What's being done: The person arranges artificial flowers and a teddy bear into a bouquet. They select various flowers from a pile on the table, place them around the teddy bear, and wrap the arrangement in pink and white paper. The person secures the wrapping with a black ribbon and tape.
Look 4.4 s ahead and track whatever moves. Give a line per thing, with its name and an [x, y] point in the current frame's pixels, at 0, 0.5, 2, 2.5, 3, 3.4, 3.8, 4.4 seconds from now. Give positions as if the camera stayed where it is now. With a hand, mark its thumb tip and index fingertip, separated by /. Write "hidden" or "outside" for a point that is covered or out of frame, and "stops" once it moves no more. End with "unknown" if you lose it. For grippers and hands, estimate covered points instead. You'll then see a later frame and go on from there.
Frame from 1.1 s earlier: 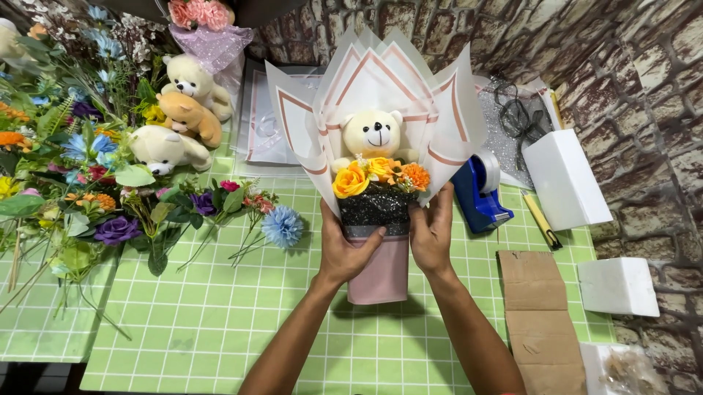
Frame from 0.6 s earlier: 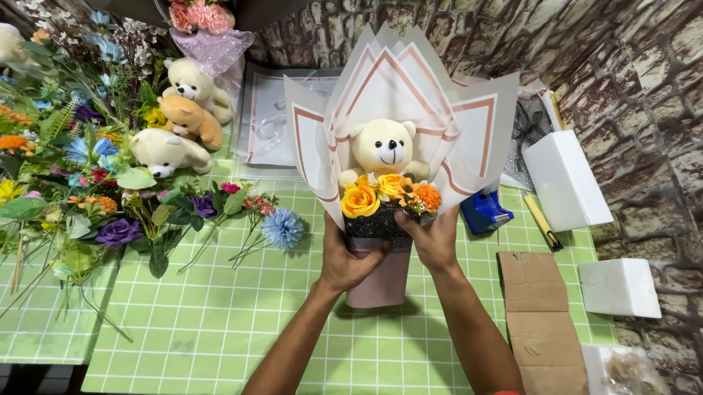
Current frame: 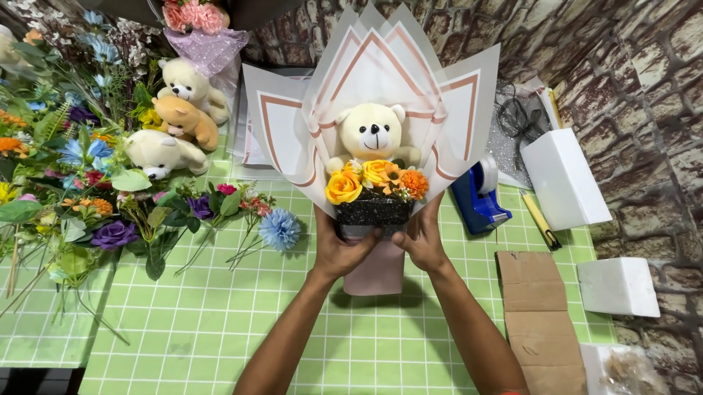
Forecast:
wrapped teddy bear and flower bouquet: [375, 172] [370, 172] [385, 188] [391, 190] [386, 185] [377, 192] stops
left hand: [382, 231]/[342, 183] [379, 230]/[336, 184] [371, 237]/[359, 206] [373, 228]/[367, 208] [374, 222]/[365, 190] [317, 212]/[347, 170] [326, 167]/[330, 139] [369, 225]/[345, 181]
right hand: [386, 235]/[431, 159] [416, 203]/[426, 190] [382, 243]/[386, 210] [382, 230]/[382, 203] [394, 217]/[389, 196] [384, 224]/[393, 189] [396, 207]/[410, 175] [379, 216]/[403, 173]

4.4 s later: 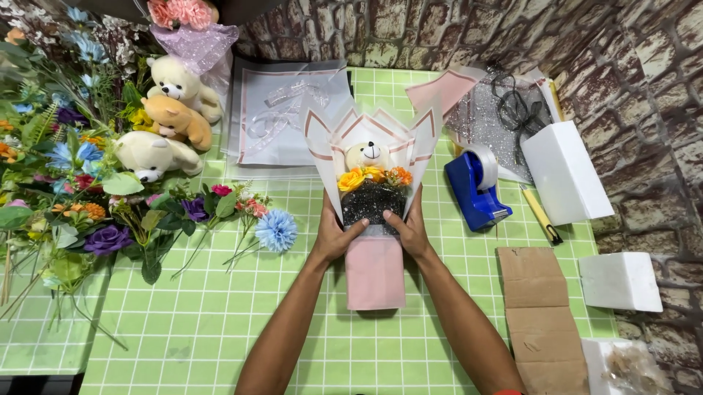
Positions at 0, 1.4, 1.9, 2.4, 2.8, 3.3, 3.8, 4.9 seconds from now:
wrapped teddy bear and flower bouquet: [373, 189] [379, 186] [379, 182] [378, 175] [379, 175] [380, 174] [383, 174] [389, 155]
left hand: [368, 224]/[343, 180] [371, 224]/[348, 175] [371, 224]/[342, 173] [365, 216]/[337, 171] [368, 214]/[342, 171] [366, 213]/[342, 171] [368, 218]/[346, 172] [316, 172]/[319, 150]
right hand: [379, 215]/[403, 171] [389, 209]/[430, 166] [387, 204]/[425, 164] [391, 194]/[417, 164] [387, 199]/[417, 164] [387, 199]/[419, 163] [392, 200]/[426, 168] [400, 182]/[431, 153]

